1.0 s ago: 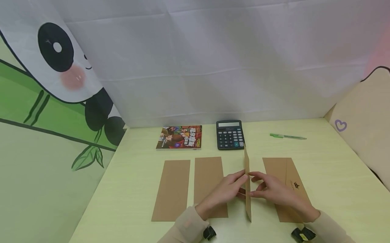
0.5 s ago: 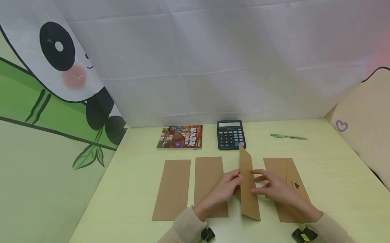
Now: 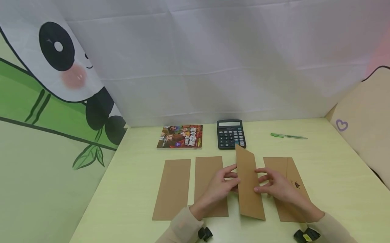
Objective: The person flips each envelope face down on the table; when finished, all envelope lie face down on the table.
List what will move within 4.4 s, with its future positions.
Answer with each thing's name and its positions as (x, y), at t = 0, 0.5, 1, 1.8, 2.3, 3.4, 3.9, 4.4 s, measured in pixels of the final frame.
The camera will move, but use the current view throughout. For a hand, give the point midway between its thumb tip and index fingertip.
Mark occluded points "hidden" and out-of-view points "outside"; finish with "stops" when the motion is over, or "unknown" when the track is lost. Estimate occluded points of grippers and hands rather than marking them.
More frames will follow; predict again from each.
left hand: (235, 171) (230, 183) (229, 192) (232, 193) (233, 192) (261, 179) (263, 190) (261, 189)
right hand: (248, 179) (251, 182) (252, 184) (252, 183) (253, 183) (286, 177) (295, 180) (297, 179)

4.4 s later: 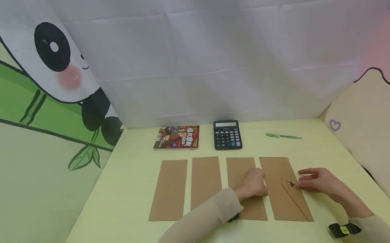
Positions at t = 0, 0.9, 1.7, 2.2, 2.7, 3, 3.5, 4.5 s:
left hand: (257, 189) (265, 185) (272, 178) (274, 174) (277, 173) (278, 170) (277, 168) unknown
right hand: (291, 178) (294, 173) (290, 170) (280, 173) (278, 175) stops

